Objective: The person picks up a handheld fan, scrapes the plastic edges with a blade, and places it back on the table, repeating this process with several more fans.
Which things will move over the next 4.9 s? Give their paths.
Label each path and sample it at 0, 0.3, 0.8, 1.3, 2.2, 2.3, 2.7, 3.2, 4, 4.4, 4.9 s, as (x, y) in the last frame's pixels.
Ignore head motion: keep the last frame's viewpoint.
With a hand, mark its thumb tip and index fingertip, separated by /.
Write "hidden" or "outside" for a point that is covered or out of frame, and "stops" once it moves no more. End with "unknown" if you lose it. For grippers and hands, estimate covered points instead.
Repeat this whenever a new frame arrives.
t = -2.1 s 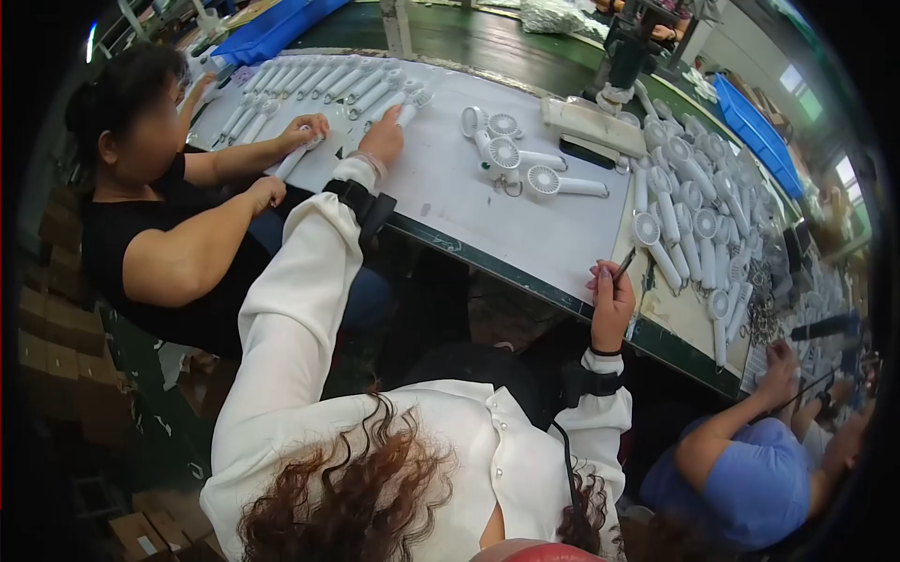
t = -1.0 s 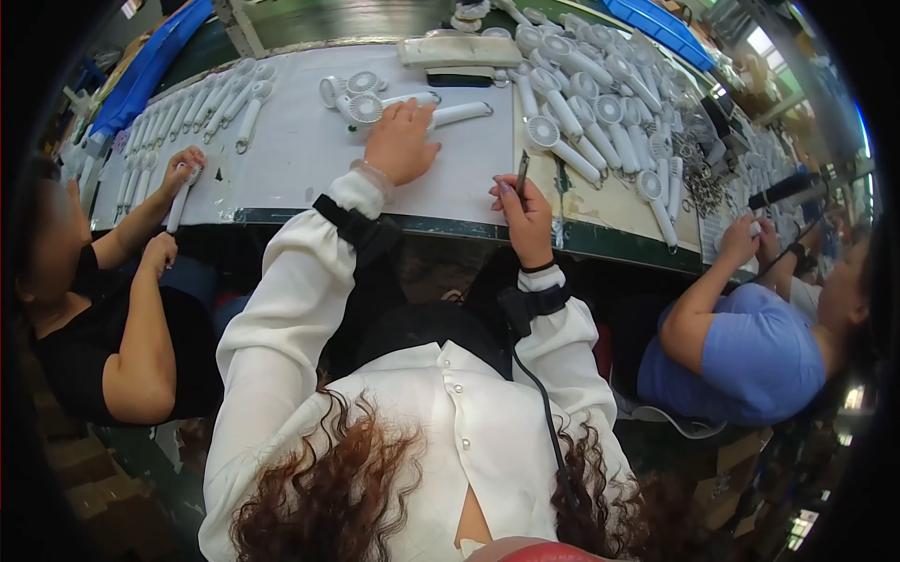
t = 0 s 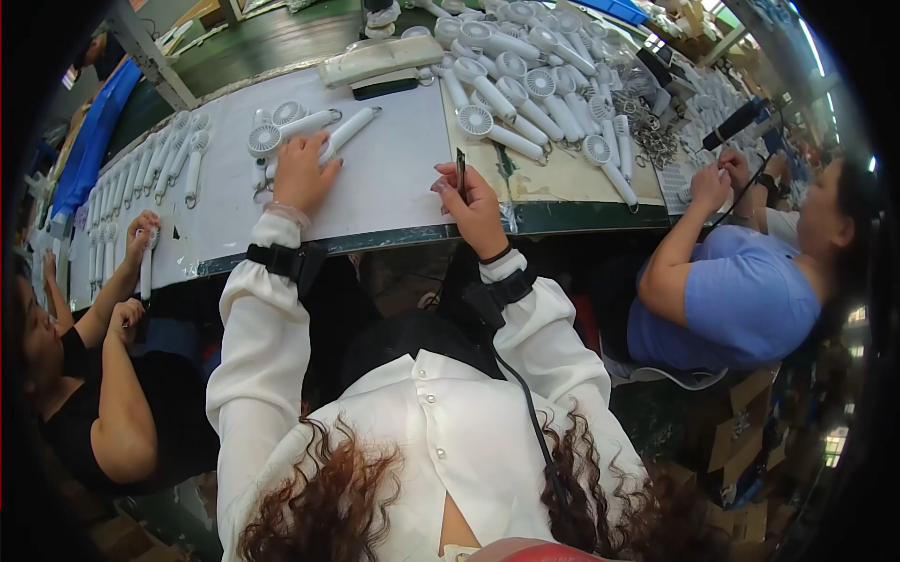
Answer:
white handheld fan: (339, 138) (362, 162) (372, 179) (369, 165) (361, 157) (363, 155) (371, 144) (371, 152) (372, 143) (382, 145) (376, 158)
slim metal blade: (461, 174) (461, 175) (451, 168) (447, 177) (437, 160) (449, 157) stops
left hand: (333, 161)/(325, 134) (357, 179)/(347, 152) (342, 154)/(345, 157) (351, 156)/(366, 148) (395, 170)/(369, 159) (397, 169)/(374, 157) (391, 166)/(376, 158) (389, 170)/(376, 163) (394, 164)/(377, 154) (407, 168)/(381, 155) (401, 176)/(383, 164)
right hand: (443, 185)/(437, 175) (439, 188)/(436, 177) (437, 182)/(427, 171) (422, 201)/(412, 187) (421, 179)/(415, 169) (433, 175)/(427, 168) (440, 173)/(433, 161) (447, 175)/(439, 158) stops

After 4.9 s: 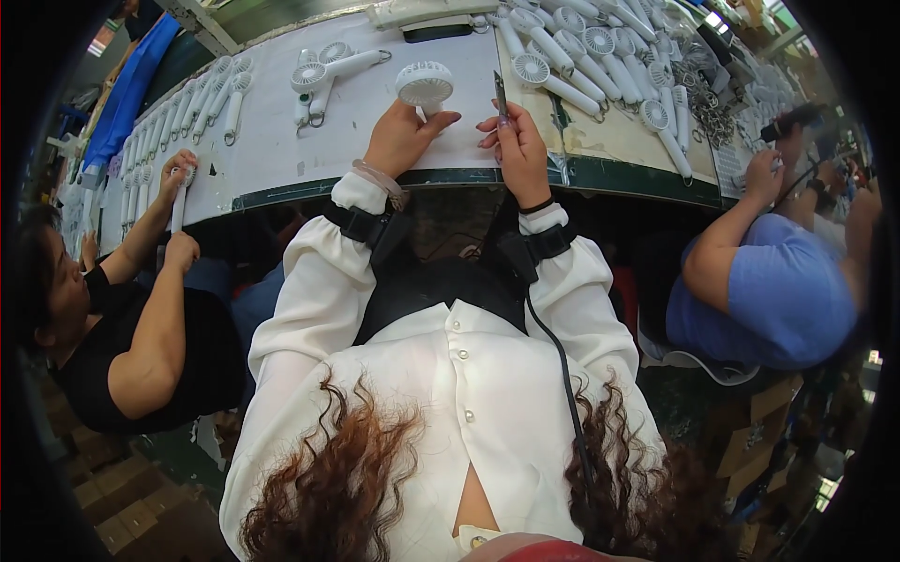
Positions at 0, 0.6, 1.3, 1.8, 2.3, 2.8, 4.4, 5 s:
white handheld fan: (427, 97) (392, 131) (445, 176) (423, 203) (410, 209) (410, 215) hidden (410, 215)
slim metal blade: (501, 98) (488, 104) (507, 113) (457, 116) (479, 148) (451, 168) (447, 176) (446, 177)
left hand: (453, 116)/(435, 105) (428, 131)/(428, 116) (427, 198)/(427, 150) (428, 206)/(424, 193) (412, 198)/(414, 202) (410, 201)/(420, 209) unknown
right hand: (503, 122)/(495, 103) (488, 119)/(482, 114) (495, 119)/(491, 116) (453, 134)/(449, 128) (480, 163)/(467, 169) (480, 187)/(464, 166) (474, 195)/(453, 173) (473, 198)/(453, 176)

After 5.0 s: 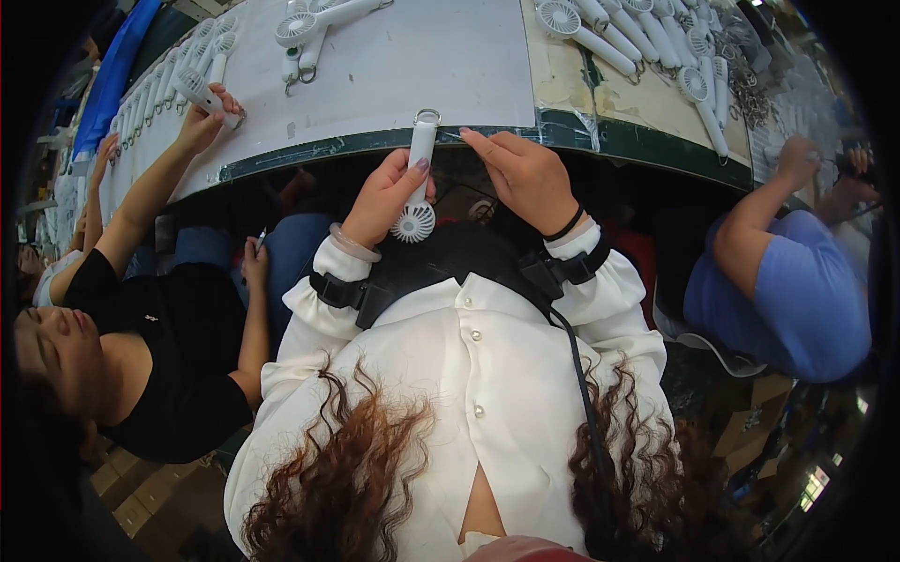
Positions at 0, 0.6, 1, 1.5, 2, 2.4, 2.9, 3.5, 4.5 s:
slim metal blade: (460, 136) (462, 133) (461, 134) (482, 151) (470, 144) (464, 140) (462, 143) (464, 143) hidden
right hand: (490, 160)/(468, 135) (494, 154)/(473, 129) (493, 157)/(469, 132) (498, 161)/(487, 140) (495, 158)/(486, 144) (490, 157)/(473, 135) stops

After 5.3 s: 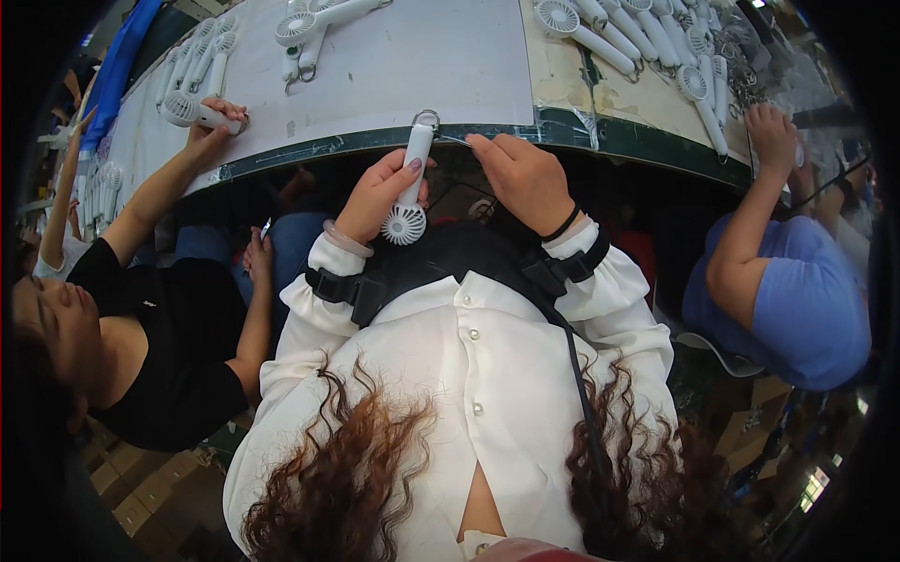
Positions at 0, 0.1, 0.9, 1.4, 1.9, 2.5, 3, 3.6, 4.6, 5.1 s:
white handheld fan: (411, 180) (410, 180) (396, 175) (407, 179) (419, 177) (433, 180) (441, 179) (451, 190) (444, 91) (466, 65)
slim metal blade: (461, 142) (461, 142) (468, 120) (468, 119) (479, 118) (493, 123) (507, 128) (530, 139) (530, 98) (525, 61)
left hand: (416, 163)/(432, 165) (415, 163)/(432, 165) (404, 150)/(405, 173) (416, 152)/(419, 176) (428, 154)/(426, 178) (444, 155)/(433, 183) (451, 157)/(442, 182) (463, 164)/(465, 191) (463, 104)/(469, 78) (476, 87)/(473, 74)
right hand: (487, 160)/(476, 140) (488, 159)/(476, 139) (488, 118)/(483, 108) (485, 115)/(486, 104) (498, 115)/(498, 105) (512, 120)/(510, 110) (526, 124)/(523, 115) (525, 140)/(521, 122) (513, 100)/(496, 90) (505, 79)/(496, 59)

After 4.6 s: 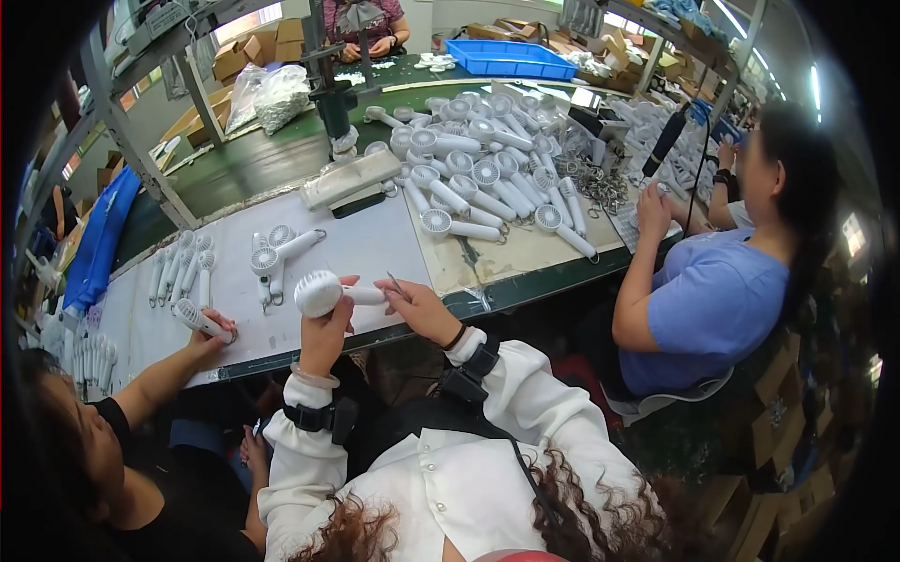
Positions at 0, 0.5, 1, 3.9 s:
white handheld fan: (342, 294) (354, 274) stops
slim metal blade: (399, 288) (395, 263) (397, 270) (395, 275)
left hand: (352, 299)/(354, 282) (362, 288)/(360, 280) (365, 287)/(359, 282) (363, 299)/(347, 299)
right hand: (388, 293)/(377, 288) (383, 280)/(376, 266) (395, 285)/(390, 272) (395, 291)/(390, 277)

